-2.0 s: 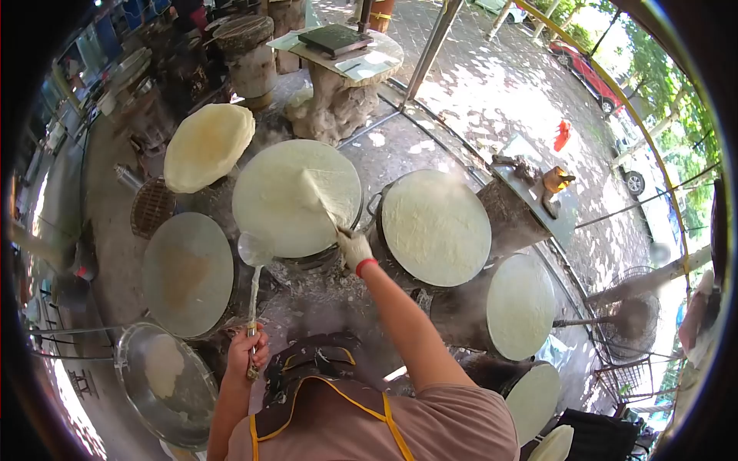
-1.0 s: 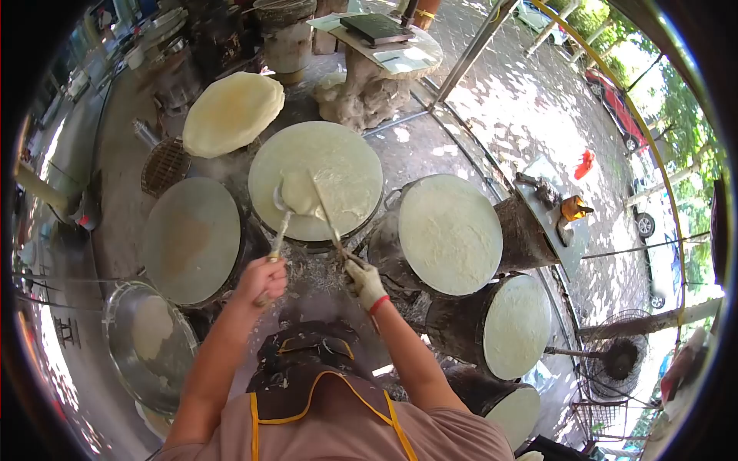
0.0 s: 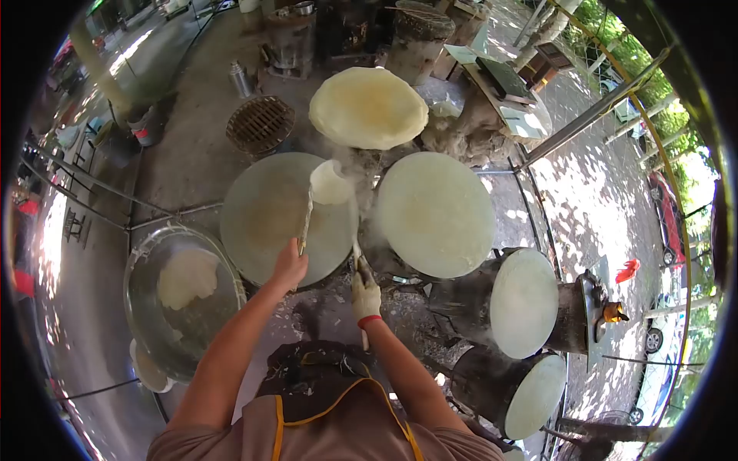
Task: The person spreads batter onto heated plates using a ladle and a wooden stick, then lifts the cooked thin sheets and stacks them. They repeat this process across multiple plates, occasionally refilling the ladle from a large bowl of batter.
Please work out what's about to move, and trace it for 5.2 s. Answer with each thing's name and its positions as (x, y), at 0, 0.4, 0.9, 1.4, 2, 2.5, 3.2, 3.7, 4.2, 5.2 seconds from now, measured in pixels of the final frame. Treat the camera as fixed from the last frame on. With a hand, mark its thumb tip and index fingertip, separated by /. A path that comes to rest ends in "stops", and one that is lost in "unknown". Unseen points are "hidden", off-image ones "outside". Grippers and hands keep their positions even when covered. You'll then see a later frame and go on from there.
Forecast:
long-handled metal ladle: (310, 210) (275, 184) (244, 193) (212, 205) (198, 223) (165, 274) (179, 328) (195, 346) (167, 353) (172, 365)
flat wooden spreading stick: (357, 259) (336, 241) (304, 225) (322, 232) (286, 226) (320, 202) (317, 234) (341, 221) (257, 318) (287, 321)
left hand: (303, 254)/(298, 242) (252, 228)/(254, 209) (220, 237)/(225, 208) (188, 254)/(194, 227) (190, 284)/(185, 260) (194, 312)/(191, 304) (214, 356)/(210, 349) (225, 372)/(221, 363) (184, 385)/(185, 378) (189, 406)/(190, 395)
right hand: (358, 276)/(363, 264) (330, 248)/(333, 244) (303, 236)/(308, 232) (318, 233)/(319, 231) (292, 230)/(292, 228) (314, 209)/(314, 209) (329, 228)/(329, 234) (338, 222)/(336, 223) (258, 322)/(257, 326) (288, 329)/(294, 321)

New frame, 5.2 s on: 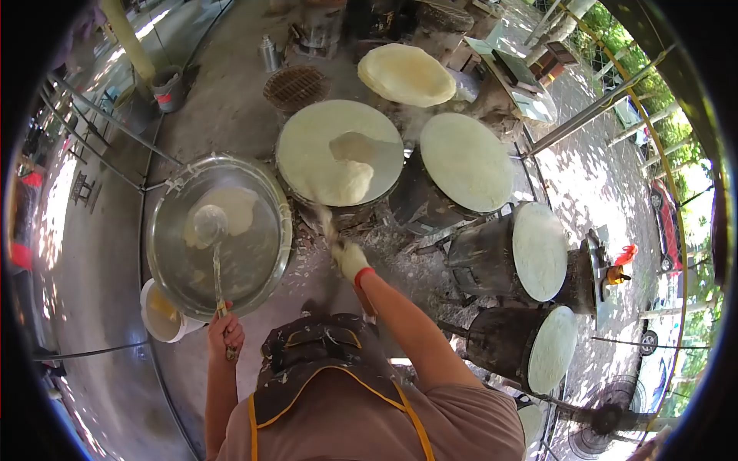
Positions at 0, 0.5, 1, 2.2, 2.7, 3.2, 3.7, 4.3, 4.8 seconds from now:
long-handled metal ladle: (217, 263) (300, 229) (301, 220) (330, 228) (333, 185) (322, 211) (474, 350) (514, 424) (514, 413)
flat wooden spreading stick: (334, 240) (393, 193) (406, 167) (395, 166) (358, 212) (375, 224) (486, 445) outside outside
thin round cooked sheet: (530, 424) (530, 424) (530, 424) (530, 424) (530, 424) (530, 424) (530, 424) (508, 445) (517, 452)
left hand: (226, 315)/(229, 302) (313, 288)/(316, 275) (311, 273)/(311, 263) (333, 264)/(338, 262) (347, 217)/(345, 221) (319, 245)/(315, 249) (449, 364)/(450, 363) (500, 432)/(499, 430) (500, 422)/(499, 419)
right hand: (336, 247)/(340, 242) (399, 210)/(398, 212) (409, 176)/(410, 177) (394, 171)/(391, 170) (367, 226)/(364, 223) (380, 249)/(381, 240) (487, 440)/(482, 441) outside outside

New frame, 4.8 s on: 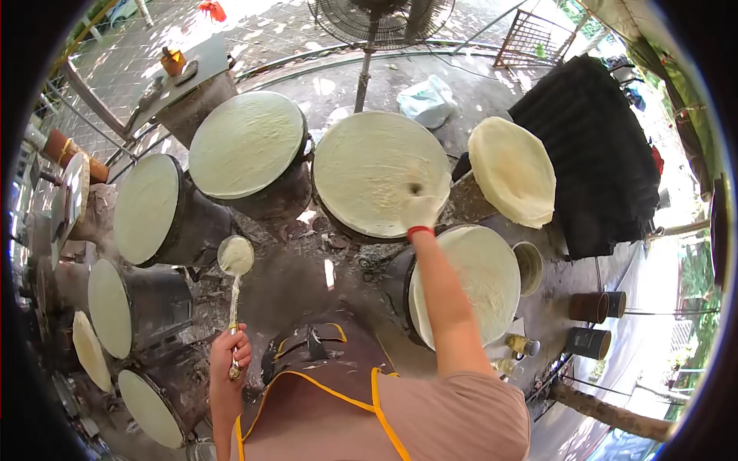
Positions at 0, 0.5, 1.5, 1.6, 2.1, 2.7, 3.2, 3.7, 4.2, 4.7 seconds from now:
long-handled metal ladle: (234, 297) (210, 312) (308, 239) (316, 236) (336, 244) (299, 281) (295, 274) (305, 249) (304, 240) (279, 262)
flat wooden spreading stick: (416, 192) (344, 172) (557, 219) (553, 224) (531, 337) (484, 353) (543, 344) (606, 179) (500, 155) (464, 160)
thin round cooked sheet: (382, 174) (377, 174) (521, 170) (519, 172) (521, 177) (521, 177) (521, 177) (521, 177) hidden hidden
thin round cooked sheet: (468, 287) (468, 287) (468, 287) (468, 287) (468, 287) (465, 292) (491, 293) (608, 219) (518, 172) (510, 168)
left hand: (238, 333)/(241, 327) (214, 344)/(215, 339) (301, 274)/(306, 270) (305, 272)/(310, 268) (314, 276)/(323, 273) (277, 310)/(287, 306) (275, 305)/(284, 301) (292, 279)/(300, 276) (296, 278)/(302, 272) (276, 302)/(285, 294)
right hand: (408, 185)/(409, 188) (348, 167)/(352, 168) (551, 210)/(550, 213) (549, 216)/(546, 219) (521, 338)/(519, 343) (485, 345)/(488, 347) (537, 333)/(537, 331) (605, 195)/(605, 192) (509, 158)/(506, 158) (463, 176)/(464, 179)

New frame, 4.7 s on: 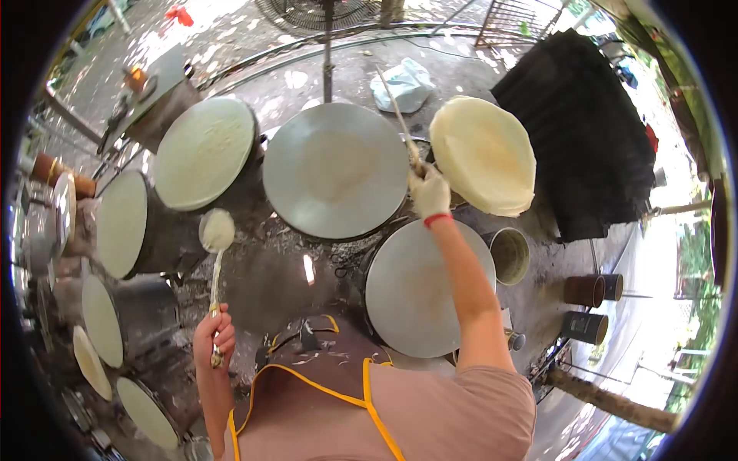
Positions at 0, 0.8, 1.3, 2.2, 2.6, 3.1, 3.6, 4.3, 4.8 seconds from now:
long-handled metal ladle: (216, 277) (192, 359) (198, 349) (181, 370) (199, 455) outside outside hidden outside
flat wooden spreading stick: (412, 150) (210, 390) (215, 377) (205, 391) outside outside outside outside outside
left hand: (216, 315)/(224, 307) (204, 383)/(207, 381) (204, 372)/(209, 368) (195, 389)/(200, 383) (213, 455)/(216, 454) outside outside outside outside
right hand: (410, 169)/(414, 171) (264, 303)/(267, 305) (312, 229)/(309, 230) (226, 298)/(227, 301) (217, 458)/(207, 453) outside outside outside outside

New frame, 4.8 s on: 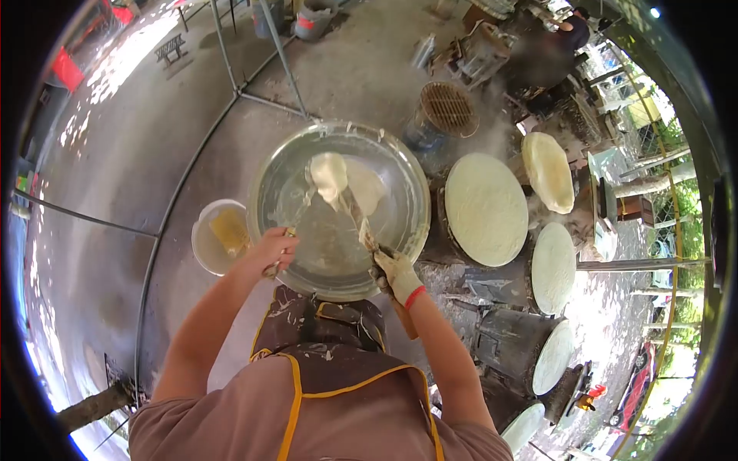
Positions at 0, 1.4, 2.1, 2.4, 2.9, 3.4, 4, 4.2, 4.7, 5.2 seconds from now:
long-handled metal ladle: (303, 207) (309, 189) (448, 446) outside outside outside outside outside outside outside
flat wooden spreading stick: (371, 245) (379, 240) (424, 445) outside outside outside outside outside outside outside
left hand: (295, 242)/(294, 241) (296, 238)/(291, 240) (420, 454)/(417, 454) outside outside outside outside outside outside outside
right hand: (378, 252)/(373, 249) (383, 257)/(381, 247) (413, 457)/(420, 447) outside outside outside outside outside outside outside

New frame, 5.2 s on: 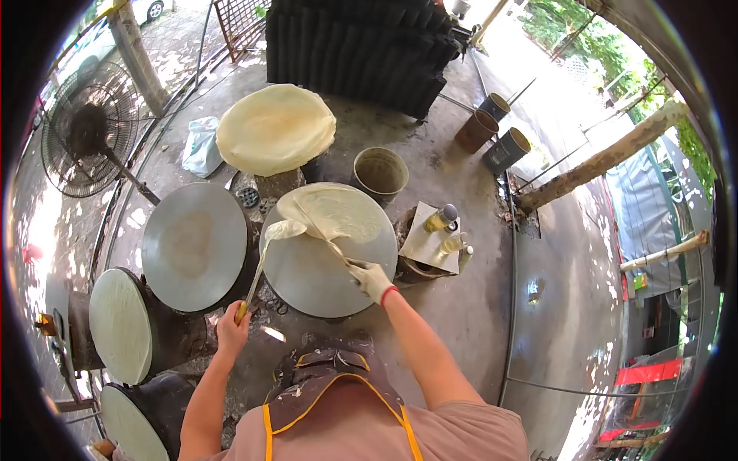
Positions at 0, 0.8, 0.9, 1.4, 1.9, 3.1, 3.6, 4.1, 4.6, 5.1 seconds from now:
long-handled metal ladle: (259, 267) (240, 267) (253, 278) (276, 322) (281, 363) (222, 424) (226, 432) (304, 425) (365, 401) (341, 396)
flat wooden spreading stick: (341, 256) (368, 256) (366, 241) (359, 270) (369, 267) (307, 340) (307, 340) (376, 329) (392, 339) (397, 295)
left hand: (245, 316)/(241, 301) (264, 320)/(267, 315) (277, 320)/(281, 316) (297, 353)/(300, 346) (308, 392)/(309, 385) (235, 453)/(241, 448) (237, 459)/(243, 456) (314, 456)/(322, 447) (376, 445)/(382, 436) (350, 437)/(355, 427)
right hand: (354, 267)/(350, 262) (371, 257)/(368, 254) (363, 243)/(359, 239) (368, 268)/(368, 272) (382, 259)/(384, 264) (299, 342)/(299, 336) (305, 345)/(305, 342) (376, 336)/(374, 334) (401, 345)/(396, 339) (393, 298)/(390, 285)

